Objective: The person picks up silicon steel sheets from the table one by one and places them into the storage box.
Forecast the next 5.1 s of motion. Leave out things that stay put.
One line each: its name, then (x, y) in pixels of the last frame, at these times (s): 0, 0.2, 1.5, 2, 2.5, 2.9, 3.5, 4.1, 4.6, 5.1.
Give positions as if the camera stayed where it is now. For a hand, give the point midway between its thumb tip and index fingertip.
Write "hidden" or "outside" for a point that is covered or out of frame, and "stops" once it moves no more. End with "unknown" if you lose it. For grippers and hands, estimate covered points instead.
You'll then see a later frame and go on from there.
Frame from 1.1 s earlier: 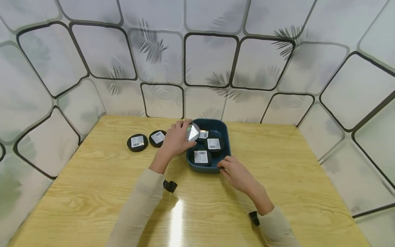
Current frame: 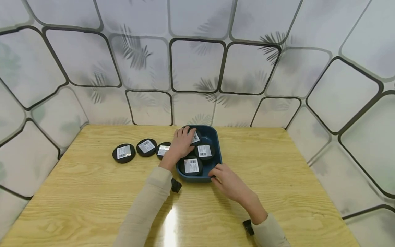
black round disc with white label: (124, 153) (124, 153) (124, 153) (124, 153) (124, 153) (125, 151) (125, 150) (125, 151) (124, 151) (124, 143)
left hand: (195, 138) (195, 137) (167, 138) (140, 138) (131, 143) (128, 146) (129, 148) (126, 147) (126, 147) (126, 141)

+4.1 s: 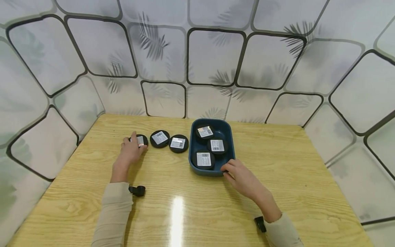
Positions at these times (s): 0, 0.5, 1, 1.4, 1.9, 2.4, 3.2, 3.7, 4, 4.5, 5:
black round disc with white label: (139, 142) (139, 142) (138, 134) (156, 133) (194, 147) (204, 155) stops
left hand: (140, 138) (140, 138) (141, 132) (159, 132) (196, 148) (207, 153) (207, 156) (205, 155) (204, 155) (200, 149) (193, 145)

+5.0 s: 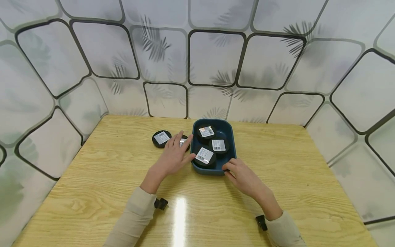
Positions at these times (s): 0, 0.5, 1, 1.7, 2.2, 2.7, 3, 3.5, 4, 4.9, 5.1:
black round disc with white label: (162, 139) (162, 139) (162, 139) (162, 139) (168, 134) (198, 133) (215, 137) (221, 142) stops
left hand: (194, 144) (184, 138) (167, 132) (166, 136) (172, 132) (201, 131) (219, 135) (225, 140) (209, 141) (170, 136) (174, 136)

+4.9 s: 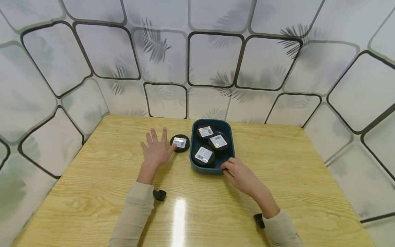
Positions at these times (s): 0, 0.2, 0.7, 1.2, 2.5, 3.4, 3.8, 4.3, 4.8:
black round disc with white label: (180, 143) (180, 143) (181, 143) (179, 143) (173, 149) (171, 150) (171, 149) (171, 143) (173, 138)
left hand: (170, 136) (174, 136) (183, 139) (182, 140) (175, 148) (174, 147) (173, 145) (173, 141) (175, 136)

